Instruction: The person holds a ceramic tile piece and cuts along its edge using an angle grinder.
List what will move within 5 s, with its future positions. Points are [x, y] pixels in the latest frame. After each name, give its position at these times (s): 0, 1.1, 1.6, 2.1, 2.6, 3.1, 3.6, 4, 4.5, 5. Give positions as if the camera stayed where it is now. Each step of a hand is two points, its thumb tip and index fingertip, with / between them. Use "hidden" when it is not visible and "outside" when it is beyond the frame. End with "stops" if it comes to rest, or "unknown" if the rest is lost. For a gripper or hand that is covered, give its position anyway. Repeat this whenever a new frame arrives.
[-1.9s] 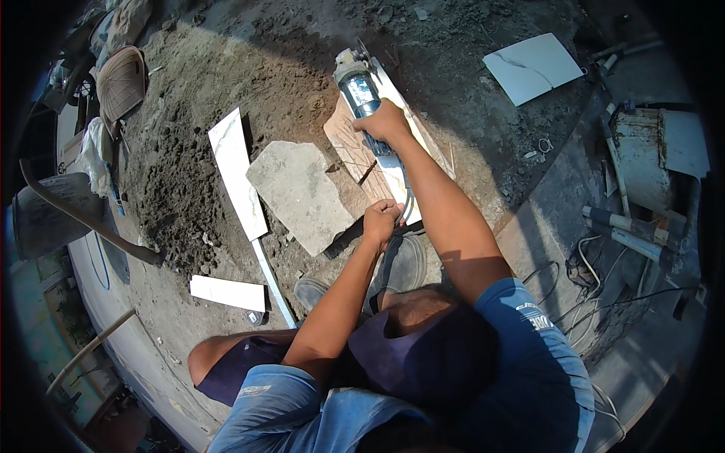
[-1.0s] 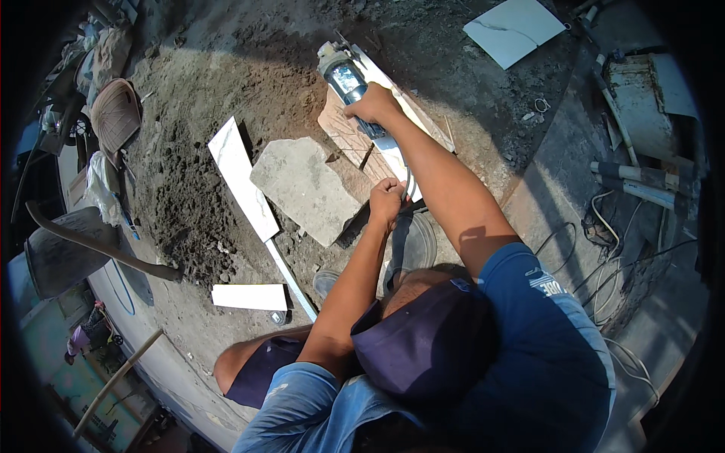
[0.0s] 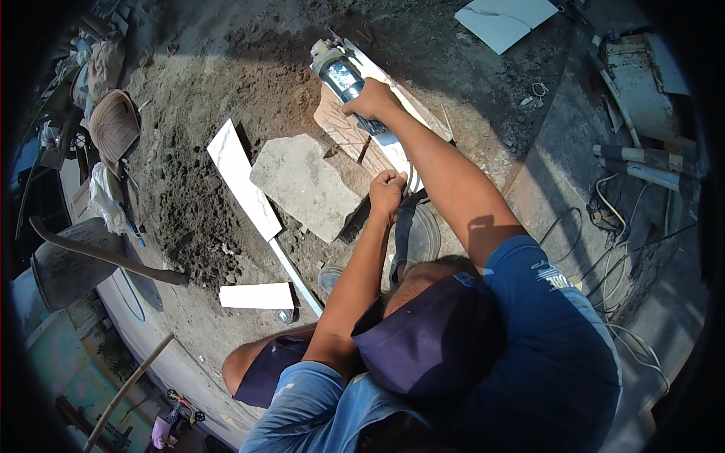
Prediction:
blue angle grinder: [342, 77] [336, 73] [340, 76] [344, 78] [342, 79] [344, 81] [348, 84] [351, 87] [353, 91] [356, 94]
long white marble-patterned tile: [386, 140] [381, 132] [385, 137] [388, 139] [392, 149] [394, 150] [393, 148] [394, 146] [378, 93] [380, 92]
right hand: [345, 114]/[365, 94] [340, 107]/[360, 88] [344, 111]/[364, 92] [348, 114]/[366, 95] [348, 116]/[366, 97] [350, 118]/[369, 99] [353, 120]/[373, 101] [356, 125]/[376, 101] [359, 128]/[378, 109] [362, 131]/[379, 109]

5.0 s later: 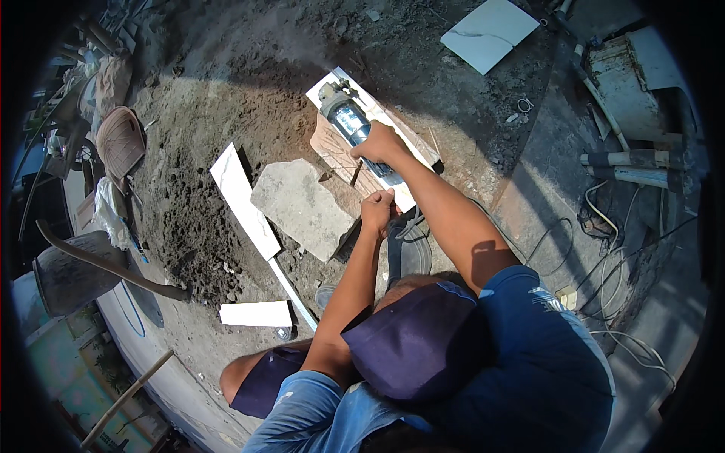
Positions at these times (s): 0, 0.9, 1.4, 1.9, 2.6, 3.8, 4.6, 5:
blue angle grinder: [350, 120] [354, 126] [356, 128] [360, 132] [365, 135] [372, 144] [376, 149] [379, 153]
long white marble-patterned tile: [373, 118] [376, 122] [378, 123] [381, 126] [382, 126] [382, 129] [376, 128] [374, 129]
right hand: [356, 156]/[373, 134] [361, 161]/[378, 137] [362, 163]/[380, 140] [365, 168]/[383, 142] [371, 171]/[387, 148] [378, 180]/[394, 156] [384, 186]/[401, 159] [388, 190]/[405, 164]

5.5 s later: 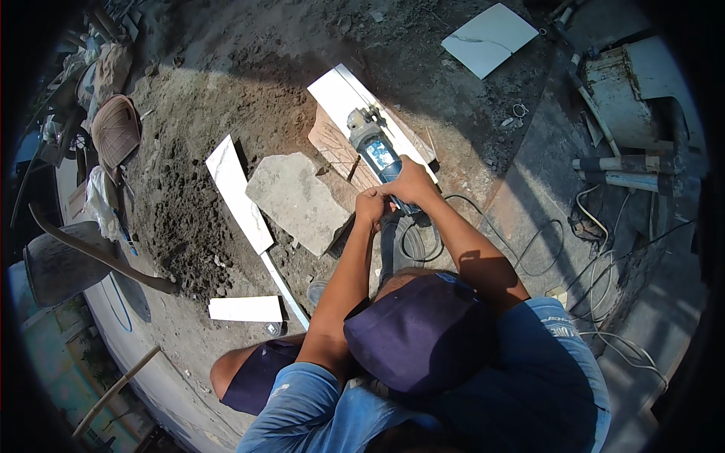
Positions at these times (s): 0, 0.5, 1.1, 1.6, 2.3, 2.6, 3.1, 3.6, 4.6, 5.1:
blue angle grinder: [379, 154] [382, 156] [387, 165] [391, 170] [395, 176] [396, 179] [397, 179] [401, 185] [408, 195] [413, 200]
right hand: [381, 192]/[403, 165] [383, 194]/[407, 164] [395, 204]/[412, 171] [399, 206]/[415, 178] [398, 208]/[415, 187] [399, 212]/[418, 190] [403, 216]/[419, 192] [408, 222]/[423, 195] [414, 231]/[429, 205] [418, 236]/[433, 208]

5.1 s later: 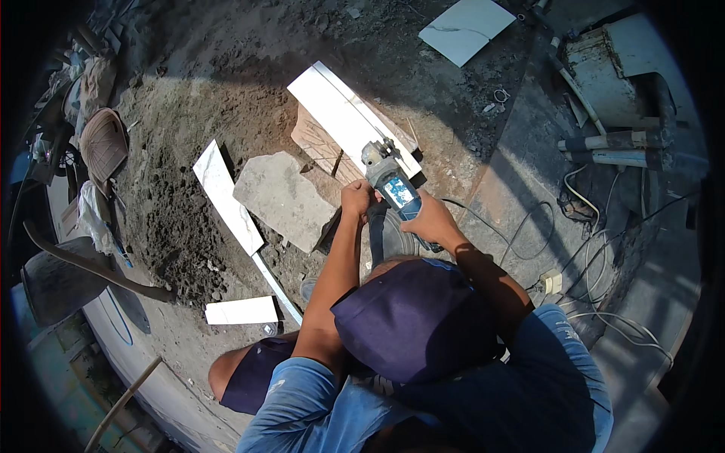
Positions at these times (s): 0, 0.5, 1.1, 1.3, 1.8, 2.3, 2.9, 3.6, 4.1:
blue angle grinder: [398, 190] [402, 196] [406, 201] [407, 203] [410, 207] [415, 213] [419, 219] [401, 195] [421, 216]
right hand: [405, 226]/[419, 198] [409, 231]/[422, 203] [413, 239]/[428, 204] [414, 240]/[428, 207] [417, 244]/[433, 210] unknown

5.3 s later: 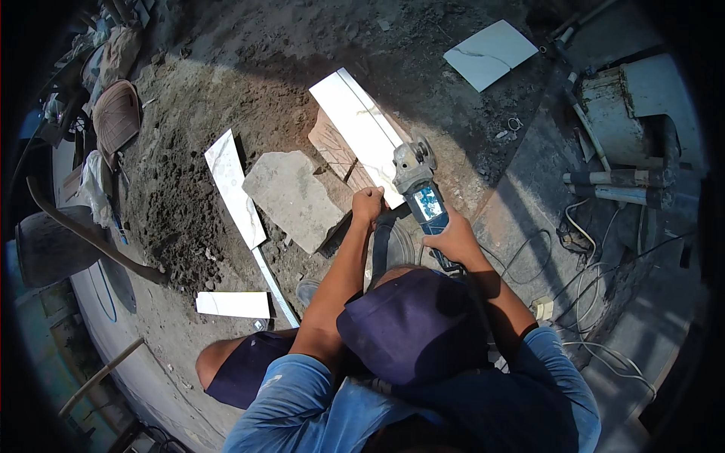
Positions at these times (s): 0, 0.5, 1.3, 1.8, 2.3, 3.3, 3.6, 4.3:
blue angle grinder: [425, 200] [445, 131] [454, 122] [447, 88] [478, 57] [507, 156] [495, 183] [496, 186]
long white marble-patterned tile: [369, 134] [372, 119] [368, 119] [355, 116] [355, 116] [374, 115] [373, 117] [371, 112]
left hand: [378, 187]/[381, 195] [404, 168]/[397, 174] [402, 164]/[381, 147] [459, 147]/[446, 120] [508, 144]/[483, 110] [380, 159]/[349, 115] [384, 180]/[360, 121] [394, 165]/[353, 118]
right hand: [422, 237]/[433, 207] [449, 166]/[468, 138] [450, 157]/[465, 135] [440, 133]/[443, 117] [473, 93]/[472, 86] [498, 157]/[506, 137] [487, 194]/[498, 162] [490, 200]/[496, 164]

